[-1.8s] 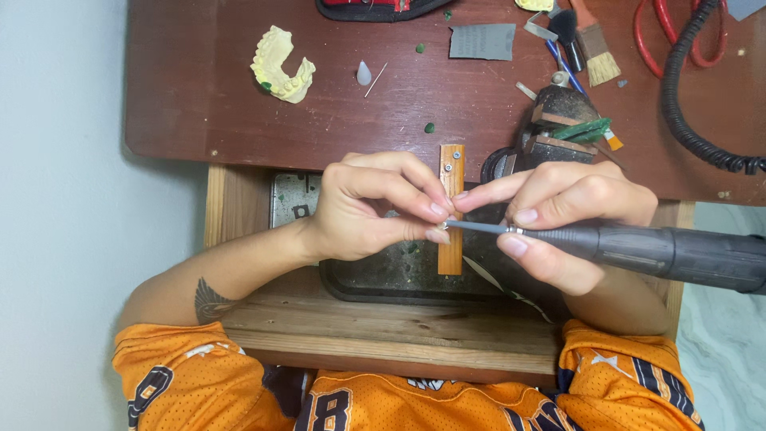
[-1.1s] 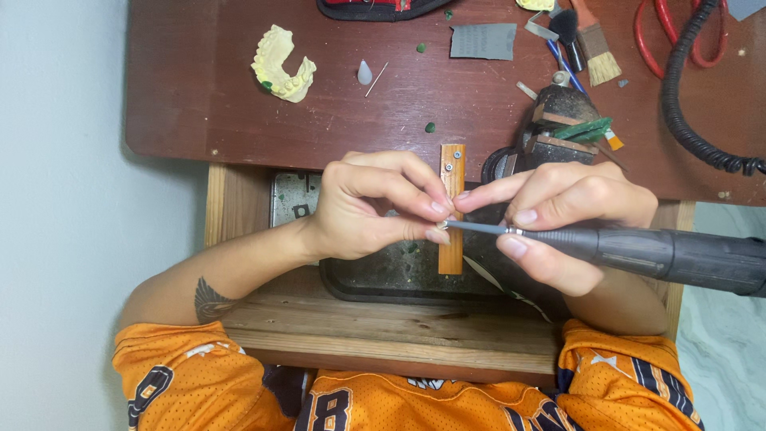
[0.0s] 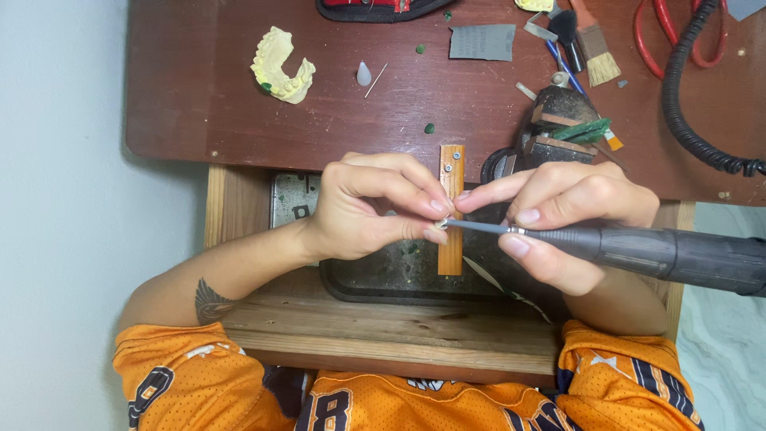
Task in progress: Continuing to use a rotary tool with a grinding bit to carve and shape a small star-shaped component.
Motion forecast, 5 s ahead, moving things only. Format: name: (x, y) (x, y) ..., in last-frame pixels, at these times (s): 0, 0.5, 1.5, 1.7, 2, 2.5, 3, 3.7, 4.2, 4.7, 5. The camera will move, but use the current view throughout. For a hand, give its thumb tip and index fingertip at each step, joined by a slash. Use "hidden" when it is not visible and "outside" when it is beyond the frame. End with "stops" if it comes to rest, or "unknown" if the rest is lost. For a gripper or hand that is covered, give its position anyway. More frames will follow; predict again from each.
gray rotary tool with grinding bit: (624, 248) (629, 253) (613, 279) (612, 281) (606, 284) (629, 277) (614, 280) (617, 284) (630, 277) (613, 280) (610, 286)
right hand: (506, 240)/(533, 225) (511, 244)/(540, 230) (490, 254)/(525, 239) (490, 251)/(525, 239) (487, 256)/(521, 242) (513, 252)/(542, 243) (494, 254)/(526, 243) (499, 254)/(529, 245) (516, 255)/(541, 244) (495, 252)/(524, 242) (494, 253)/(524, 244)

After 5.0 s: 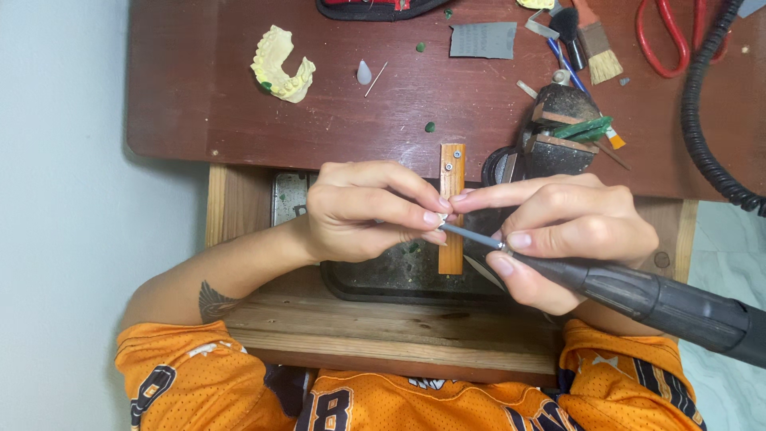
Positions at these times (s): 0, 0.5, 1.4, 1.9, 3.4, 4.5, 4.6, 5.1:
gray rotary tool with grinding bit: (608, 286) (625, 283) (597, 305) (598, 302) (594, 305) (640, 283) (641, 283) (622, 286)
right hand: (492, 253)/(522, 244) (511, 257)/(537, 247) (483, 266)/(514, 262) (486, 265)/(515, 260) (484, 261)/(513, 259) (527, 259)/(551, 248) (529, 257)/(552, 246) (507, 259)/(534, 252)

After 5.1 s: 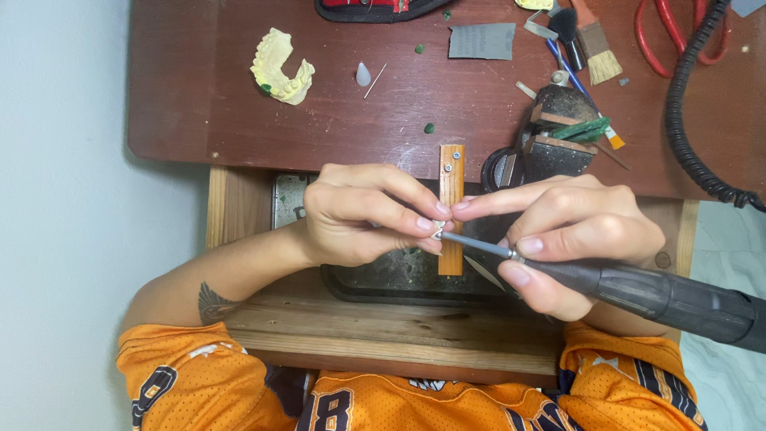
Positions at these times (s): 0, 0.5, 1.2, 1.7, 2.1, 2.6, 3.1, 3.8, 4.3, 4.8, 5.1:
gray rotary tool with grinding bit: (621, 287) (612, 293) (637, 282) (625, 298) (620, 301) (606, 302) (604, 294) (600, 296) (613, 293) (622, 296) (614, 300)
right hand: (507, 260)/(533, 253) (498, 264)/(531, 259) (527, 259)/(549, 247) (514, 262)/(538, 249) (507, 264)/(534, 255) (496, 265)/(524, 256) (488, 256)/(520, 252) (484, 259)/(515, 254) (499, 257)/(525, 255) (508, 259)/(533, 250) (502, 257)/(530, 252)

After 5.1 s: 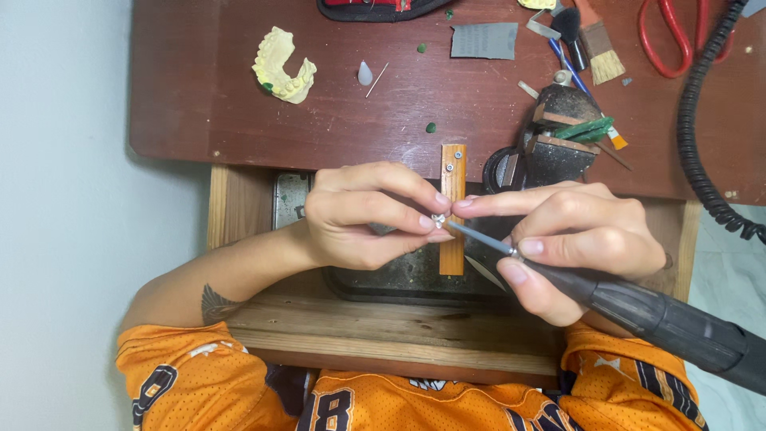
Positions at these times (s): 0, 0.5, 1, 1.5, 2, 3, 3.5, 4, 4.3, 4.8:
gray rotary tool with grinding bit: (615, 300) (598, 296) (599, 294) (605, 291) (606, 288) (607, 287) (604, 287) (604, 287) (636, 281) (605, 290)
right hand: (503, 257)/(531, 253) (490, 251)/(519, 248) (488, 250)/(517, 247) (490, 249)/(519, 246) (494, 248)/(522, 245) (493, 245)/(522, 245) (489, 246)/(521, 243) (490, 246)/(521, 243) (525, 250)/(551, 249) (492, 249)/(523, 247)

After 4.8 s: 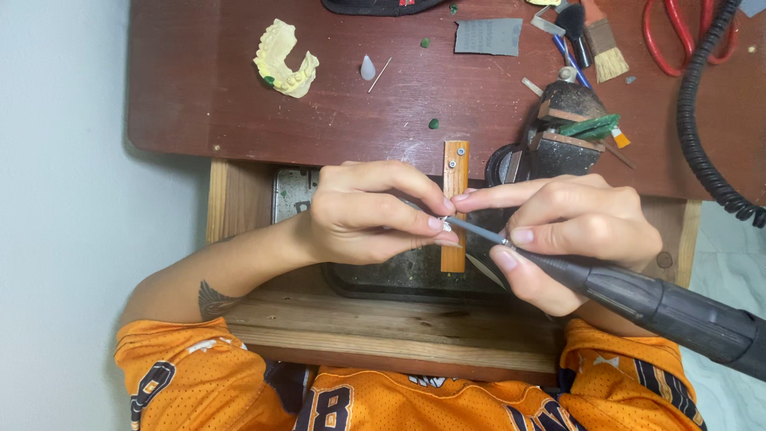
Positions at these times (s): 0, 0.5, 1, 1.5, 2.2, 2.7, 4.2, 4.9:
gray rotary tool with grinding bit: (610, 287) (615, 287) (633, 279) (616, 287) (640, 282) (622, 286) (641, 291) (624, 287)
small silver star-shaped component: (445, 224) (446, 227) (446, 227) (447, 230) (446, 231) (446, 232) (444, 241) (453, 238)
right hand: (497, 246)/(528, 243) (500, 247)/(528, 244) (518, 248)/(546, 244) (502, 247)/(531, 244) (527, 251)/(550, 246) (503, 252)/(533, 249) (525, 262)/(550, 256) (507, 257)/(534, 253)

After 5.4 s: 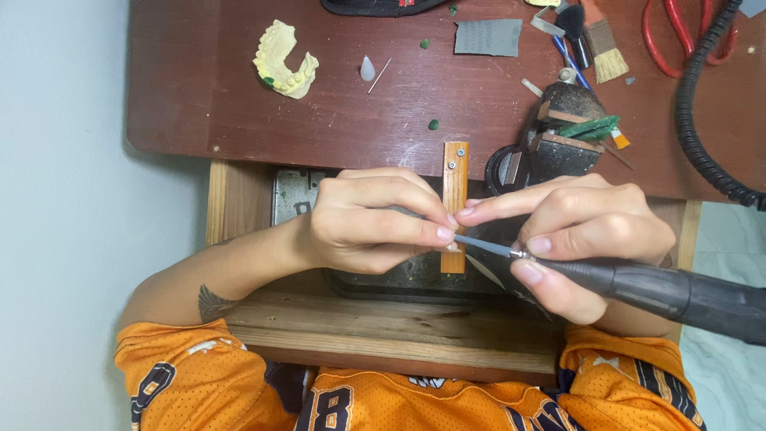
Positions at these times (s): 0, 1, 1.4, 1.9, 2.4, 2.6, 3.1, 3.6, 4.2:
gray rotary tool with grinding bit: (638, 286) (662, 268) (663, 264) (663, 263) (656, 251) (657, 251) (644, 263) (629, 277) (626, 274)
small silver star-shaped component: (451, 244) (443, 251) (443, 249) (443, 243) (450, 251) (444, 245) (438, 233) (444, 238) (446, 241)
left hand: (442, 243)/(449, 235) (432, 240)/(439, 238) (429, 236)/(439, 238) (433, 230)/(440, 232) (419, 247)/(446, 243) (435, 234)/(442, 232) (436, 238)/(433, 224) (435, 236)/(441, 227) (433, 235)/(442, 229)
right hand: (517, 257)/(545, 254) (551, 246)/(575, 237) (562, 245)/(575, 233) (559, 243)/(573, 227) (542, 237)/(559, 223) (546, 237)/(568, 215) (523, 250)/(551, 229) (510, 257)/(537, 240) (506, 252)/(534, 239)

